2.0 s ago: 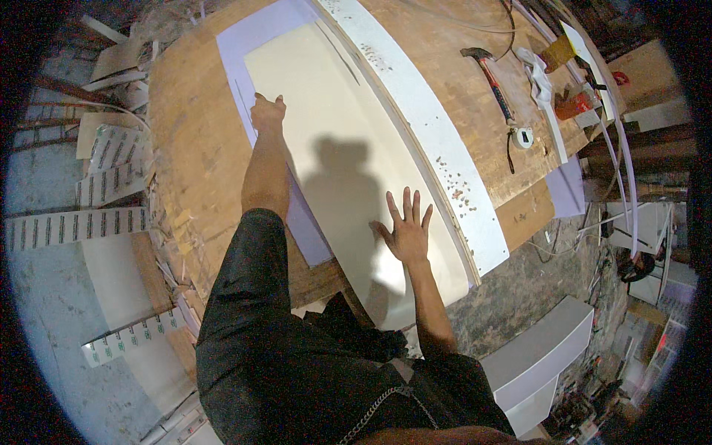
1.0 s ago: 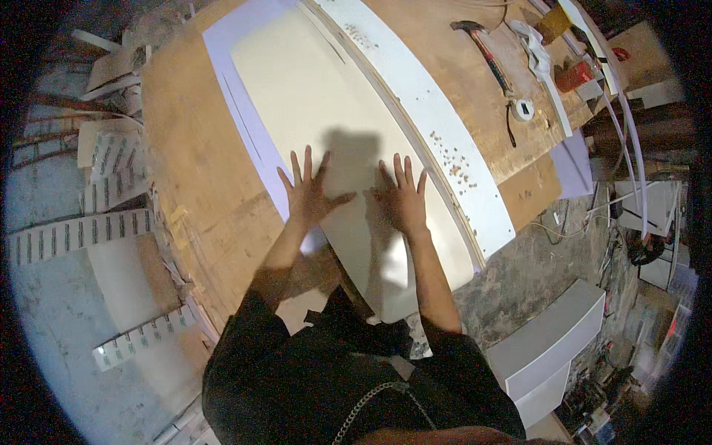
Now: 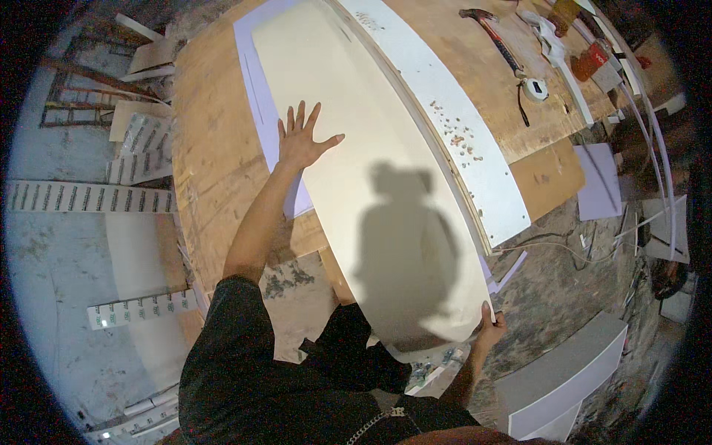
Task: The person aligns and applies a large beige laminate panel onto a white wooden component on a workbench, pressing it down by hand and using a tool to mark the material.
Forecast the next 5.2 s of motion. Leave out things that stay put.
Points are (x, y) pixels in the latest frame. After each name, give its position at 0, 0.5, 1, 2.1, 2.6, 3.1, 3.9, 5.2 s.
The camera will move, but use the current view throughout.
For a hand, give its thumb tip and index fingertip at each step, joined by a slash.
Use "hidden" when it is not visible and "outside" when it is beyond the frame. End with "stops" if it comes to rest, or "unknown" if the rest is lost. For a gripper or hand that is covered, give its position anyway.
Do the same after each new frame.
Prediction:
large beige laminate sheet: (373, 167) (358, 146) (349, 125) (348, 124) (362, 153) (365, 156) (343, 120) (344, 136)
right hand: (488, 302)/(492, 324) (483, 279)/(489, 302) (485, 277)/(485, 295) (474, 279)/(473, 285) (474, 271)/(479, 284) (481, 305)/(483, 307) (473, 274)/(480, 290) (473, 276)/(477, 296)

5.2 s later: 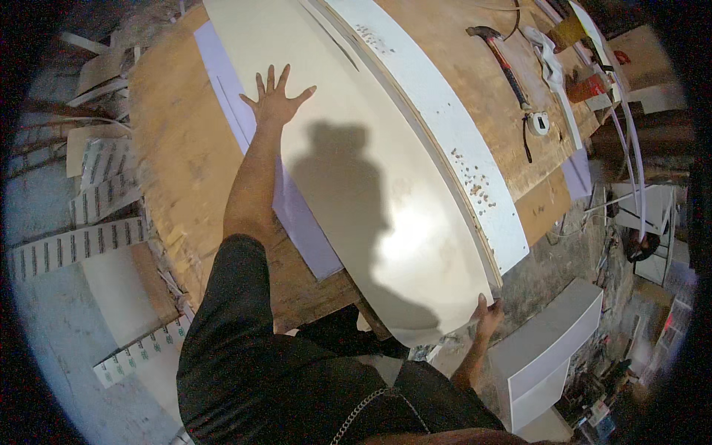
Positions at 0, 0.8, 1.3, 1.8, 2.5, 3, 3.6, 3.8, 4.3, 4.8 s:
large beige laminate sheet: (347, 161) (341, 149) (344, 152) (375, 185) (362, 181) (354, 166) (351, 154) (344, 150) (359, 168) (395, 222)
right hand: (484, 294)/(485, 308) (474, 274)/(483, 281) (473, 270)/(487, 277) (473, 305)/(479, 300) (492, 324)/(494, 330) (492, 309)/(498, 323) (480, 281)/(490, 292) (477, 275)/(487, 286) (476, 270)/(486, 284) (476, 328)/(479, 331)

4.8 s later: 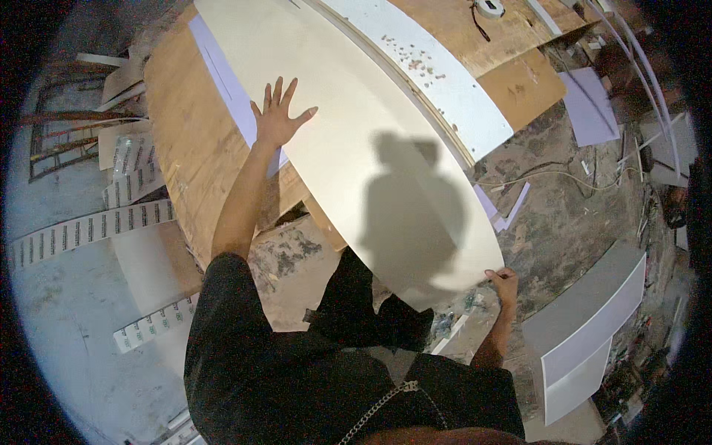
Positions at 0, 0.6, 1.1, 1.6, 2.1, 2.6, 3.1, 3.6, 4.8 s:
large beige laminate sheet: (354, 128) (343, 113) (338, 105) (301, 73) (303, 57) (292, 60) (285, 54) (271, 41) (263, 23)
right hand: (487, 271)/(492, 276) (452, 288)/(449, 291) (467, 292)/(473, 286) (430, 228)/(440, 236) (404, 180)/(425, 180) (384, 162)/(395, 162) (350, 155)/(357, 162) (325, 121)/(324, 140) (280, 71)/(273, 79)

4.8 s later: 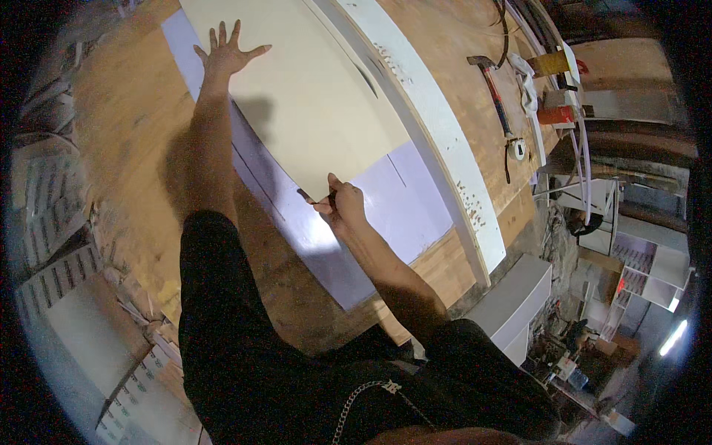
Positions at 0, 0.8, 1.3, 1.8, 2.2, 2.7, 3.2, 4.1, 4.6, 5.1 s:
large beige laminate sheet: (295, 78) (282, 59) (268, 45) (233, 55) (231, 67) (225, 61) (234, 61) (222, 112) (362, 301) (383, 290)
narrow beige laminate strip: hidden hidden (324, 14) (324, 14) (324, 14) outside outside hidden hidden hidden
left hand: (267, 51)/(236, 21) (254, 28)/(225, 5) (246, 19)/(223, 5) (213, 29)/(202, 21) (265, 1)/outside outside outside (167, 163)/(178, 154) (311, 338)/(298, 315) (369, 342)/(355, 327)
right hand: (332, 176)/(317, 181) (308, 141)/(292, 143) (297, 130)/(283, 130) (244, 153)/(241, 172) (250, 187)/(251, 210) (260, 201)/(261, 226) (251, 192)/(253, 219) (258, 273)/(254, 274) (392, 376)/(382, 375) (407, 346)/(406, 342)

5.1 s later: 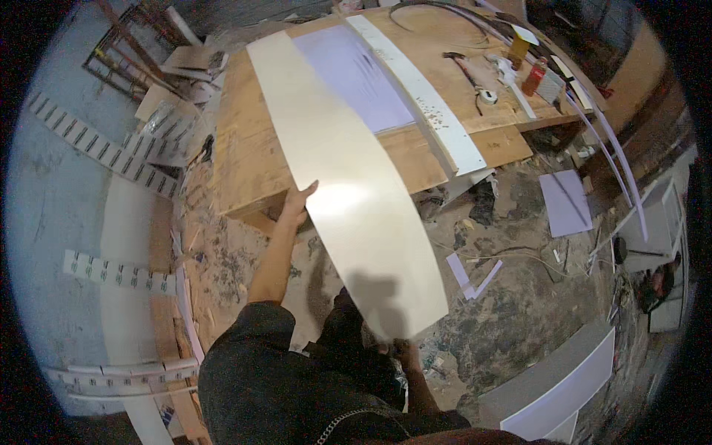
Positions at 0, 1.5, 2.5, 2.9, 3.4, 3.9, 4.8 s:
large beige laminate sheet: (347, 178) (338, 130) (348, 156) (388, 189) (456, 198) (423, 198) (392, 196)
left hand: (311, 185)/(309, 178) (314, 125)/(307, 120) (314, 174)/(310, 170) (339, 171)/(335, 165) (441, 197)/(421, 180) (337, 148)/(331, 145) (345, 148)/(317, 135)
right hand: (387, 345)/(388, 341) (409, 217)/(389, 222) (429, 204)/(431, 202) (482, 245)/(479, 245) (522, 192)/(520, 193) (524, 245)/(523, 246) (468, 267)/(468, 272)

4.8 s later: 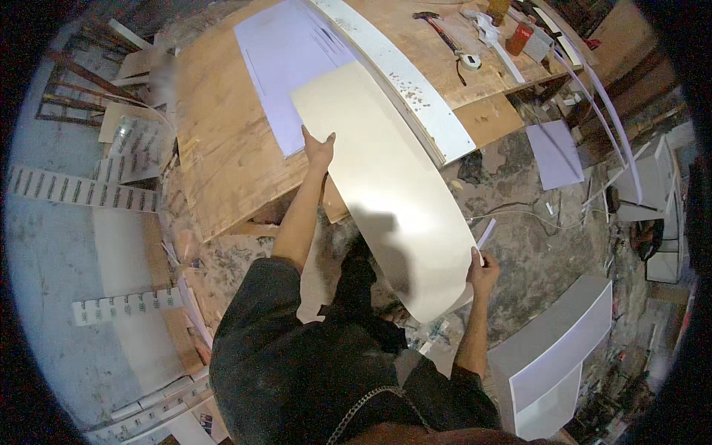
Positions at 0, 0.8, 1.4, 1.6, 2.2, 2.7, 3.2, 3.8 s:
large beige laminate sheet: (389, 184) (379, 163) (358, 133) (358, 129) (350, 123) (348, 120) (344, 108) (344, 106)
left hand: (330, 134)/(298, 125) (329, 117)/(296, 109) (318, 100)/(287, 95) (317, 97)/(287, 93) (310, 92)/(282, 89) (308, 86)/(280, 84) (303, 77)/(276, 74) (303, 73)/(276, 71)
right hand: (475, 251)/(475, 255) (468, 225)/(471, 232) (455, 192)/(464, 211) (452, 189)/(460, 208) (436, 194)/(446, 198) (444, 209)/(450, 217) (437, 188)/(459, 195) (439, 196)/(455, 204)

